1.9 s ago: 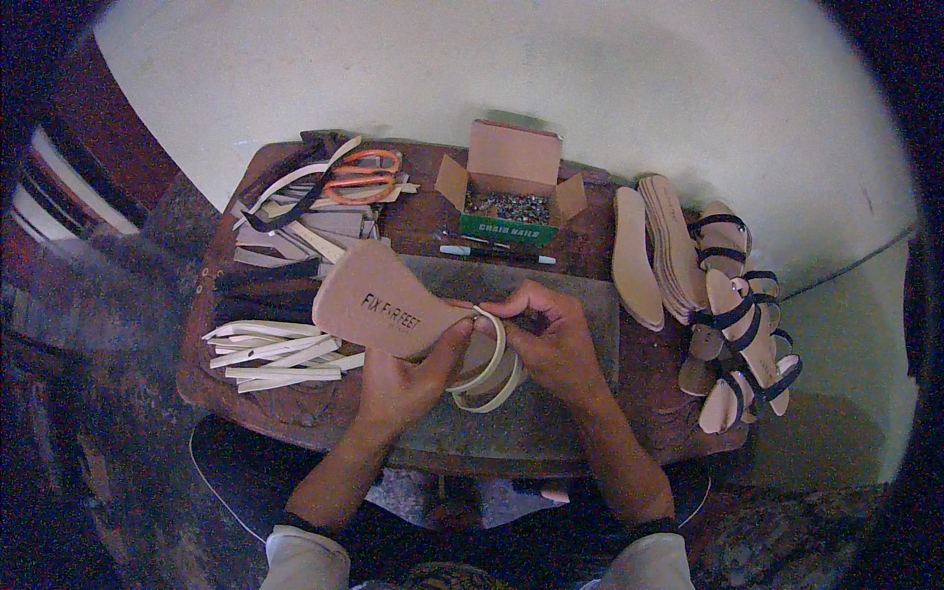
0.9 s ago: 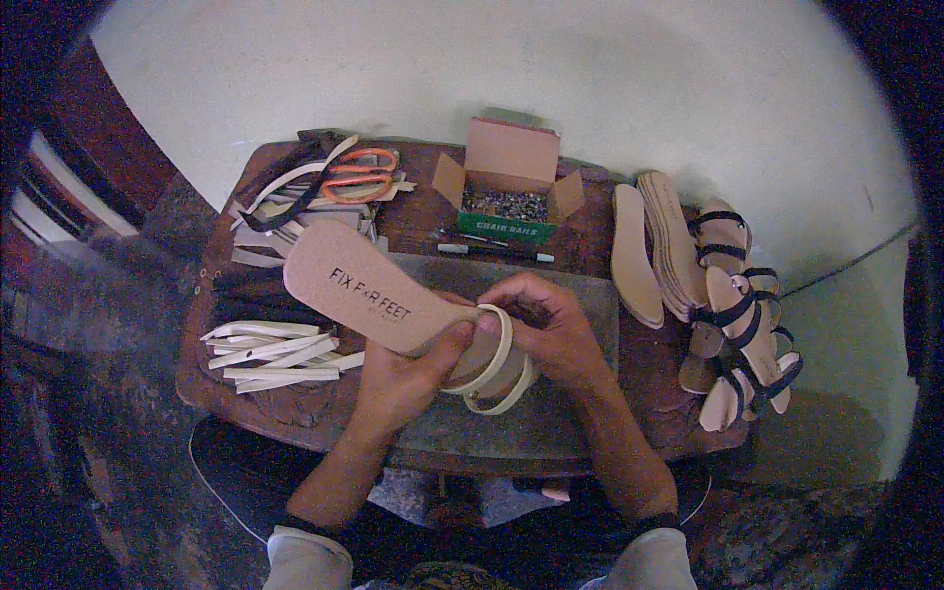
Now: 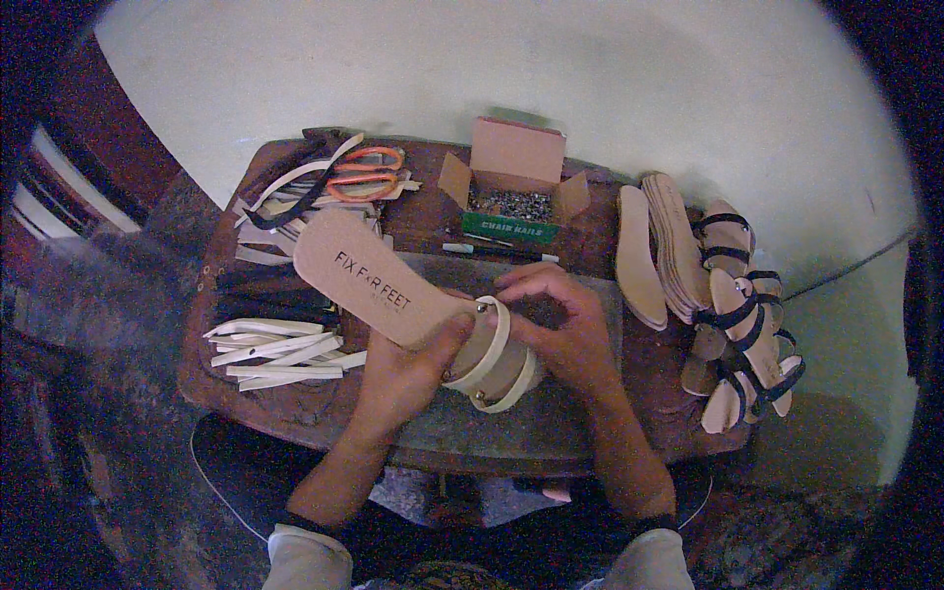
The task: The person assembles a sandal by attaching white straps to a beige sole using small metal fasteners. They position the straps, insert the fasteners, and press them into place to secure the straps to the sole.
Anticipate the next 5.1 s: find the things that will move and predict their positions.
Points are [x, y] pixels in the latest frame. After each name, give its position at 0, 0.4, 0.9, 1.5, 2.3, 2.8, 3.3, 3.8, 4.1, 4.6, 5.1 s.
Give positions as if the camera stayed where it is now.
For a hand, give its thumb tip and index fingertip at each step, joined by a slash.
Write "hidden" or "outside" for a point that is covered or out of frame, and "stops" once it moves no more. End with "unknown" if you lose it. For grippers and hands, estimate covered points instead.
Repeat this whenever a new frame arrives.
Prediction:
beige sandal sole with two white straps: [417, 310] [409, 304] [389, 303] [384, 307] [488, 327] [506, 347] [433, 308] [491, 323] [476, 325] stops
long white strap: hidden hidden hidden hidden hidden hidden hidden hidden hidden [301, 364] [438, 371]
left hand: [467, 323]/[461, 302] [457, 312]/[455, 291] [439, 302]/[429, 283] [439, 304]/[423, 288] [387, 297]/[397, 287] [442, 413]/[444, 388] [485, 409]/[478, 377] [326, 366]/[327, 349] [226, 345]/[228, 336] [286, 371]/[282, 351] [377, 414]/[379, 401]
right hand: [497, 321]/[504, 296] [511, 314]/[511, 283] [510, 315]/[500, 291] [499, 329]/[493, 305] [598, 303]/[587, 283] [613, 279]/[605, 269] [527, 373]/[523, 356] [554, 345]/[556, 326] [362, 394]/[352, 373] [335, 376]/[324, 359] [467, 346]/[477, 326]

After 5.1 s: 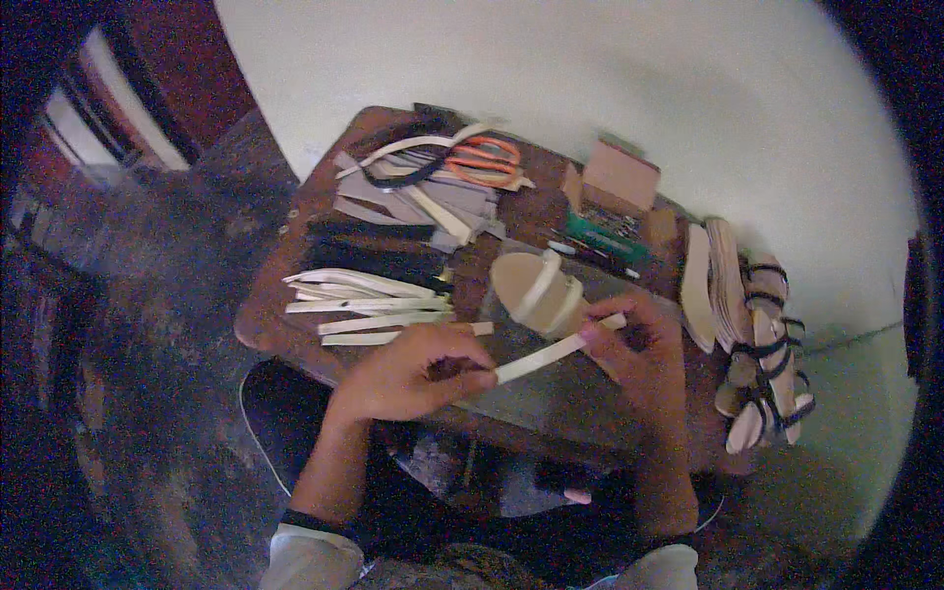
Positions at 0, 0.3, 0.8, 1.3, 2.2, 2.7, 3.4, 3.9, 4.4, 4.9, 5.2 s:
beige sandal sole with two white straps: [574, 314] [574, 314] [574, 314] [563, 324] [569, 383] [565, 385] [555, 370] [560, 377] stops
long white strap: [555, 351] [593, 377] [624, 362] [685, 290] [635, 283] [616, 277] [592, 254] [600, 263] stops
left hand: [488, 383]/[490, 371] [554, 416]/[549, 413] [617, 393]/[614, 383] [593, 338]/[600, 315] [604, 371]/[604, 355] [592, 372]/[602, 352] [579, 344]/[585, 327] [587, 354]/[590, 334] stops
right hand: [583, 333]/[593, 317] [641, 341]/[656, 321] [656, 357]/[662, 343] [651, 344]/[660, 329] [623, 362]/[623, 344] [614, 362]/[611, 345] [644, 290]/[645, 276] [615, 217]/[621, 211] [612, 217]/[619, 213] [610, 213]/[621, 208] [606, 217]/[612, 209]

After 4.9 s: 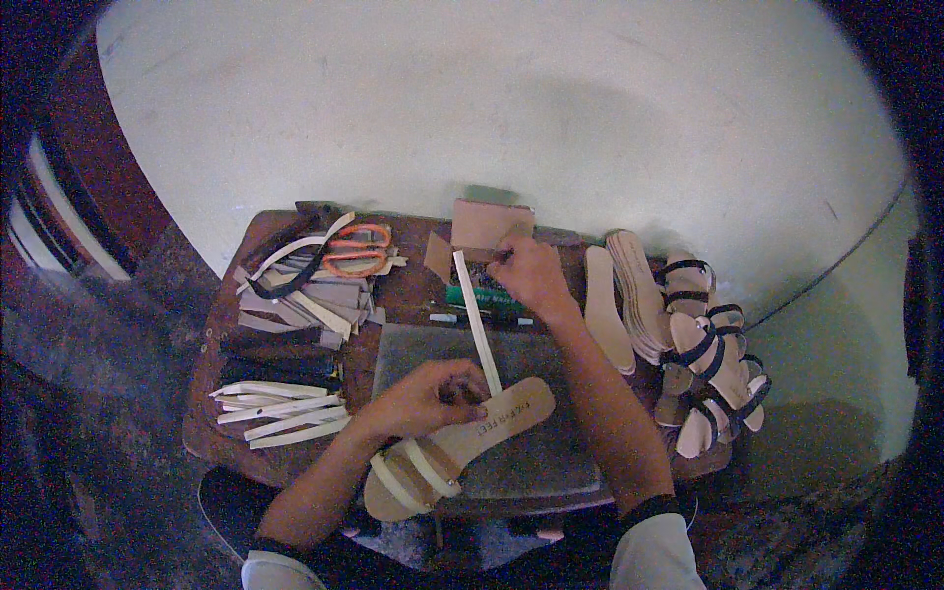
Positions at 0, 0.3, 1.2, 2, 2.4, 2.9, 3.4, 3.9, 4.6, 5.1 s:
small metal tack: hidden [488, 263] hidden [495, 374] [498, 384] [501, 396] [504, 409] stops
right hand: [493, 264]/[505, 256] [489, 270]/[495, 260] [498, 377]/[496, 371] [499, 379]/[498, 372] [531, 400]/[531, 386] [516, 420]/[516, 405] [513, 415]/[515, 393] [508, 417]/[514, 384] [509, 414]/[513, 401] [509, 413]/[512, 401]

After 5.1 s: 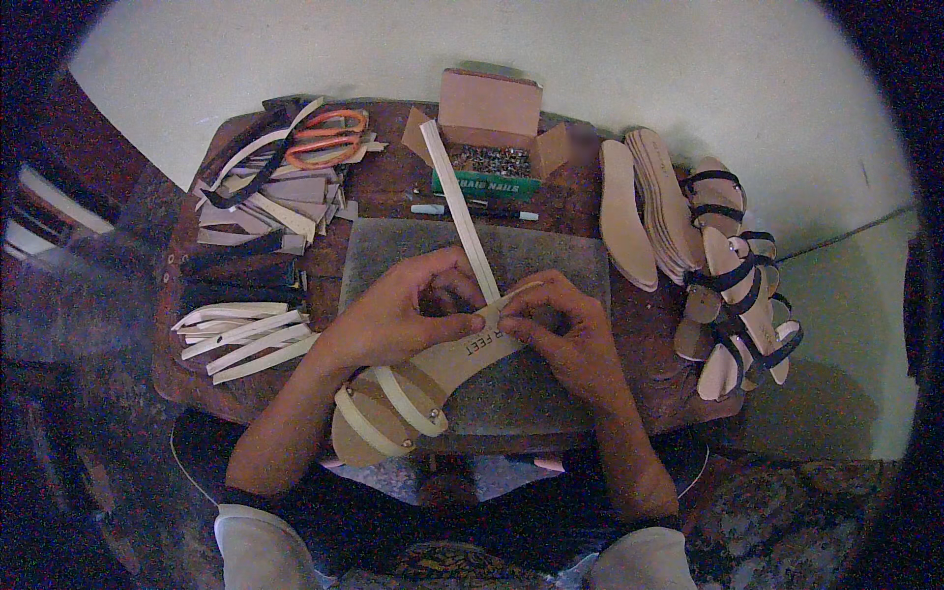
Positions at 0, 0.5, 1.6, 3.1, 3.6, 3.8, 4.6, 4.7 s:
long white strap: [462, 214] [466, 217] [467, 254] [436, 243] [440, 236] [438, 237] [435, 237] [440, 231]
left hand: [481, 329]/[486, 290] [482, 330]/[487, 291] [476, 326]/[481, 302] [486, 314]/[480, 294] stops
right hand: [507, 329]/[511, 314] [505, 326]/[519, 287] [496, 326]/[514, 300] [499, 324]/[514, 300] [500, 325]/[507, 307] stops

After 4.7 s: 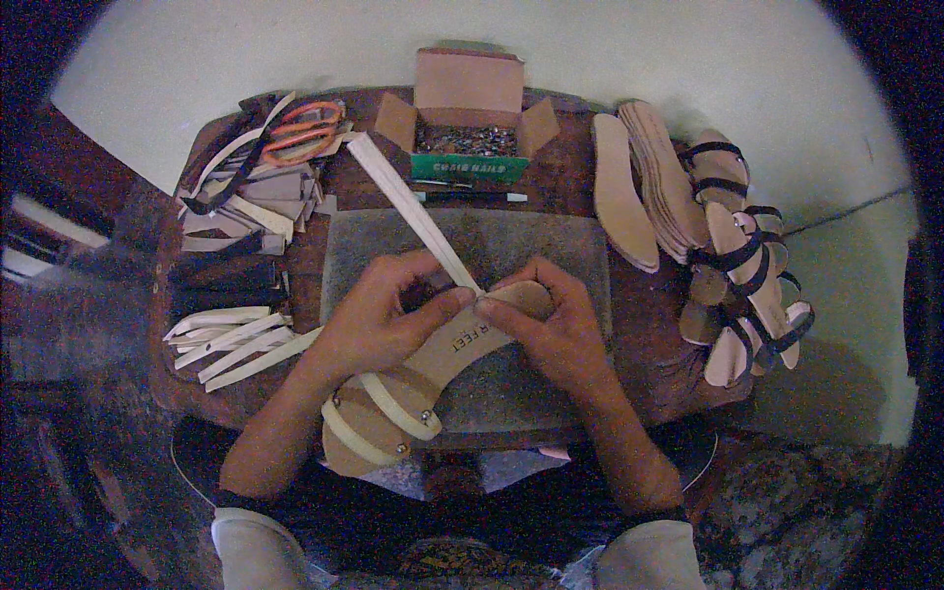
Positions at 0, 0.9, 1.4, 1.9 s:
long white strap: [420, 220] [416, 248] [420, 222] [426, 230]
left hand: [468, 301]/[467, 284] [469, 315]/[474, 291] [470, 316]/[474, 286] [466, 330]/[469, 278]

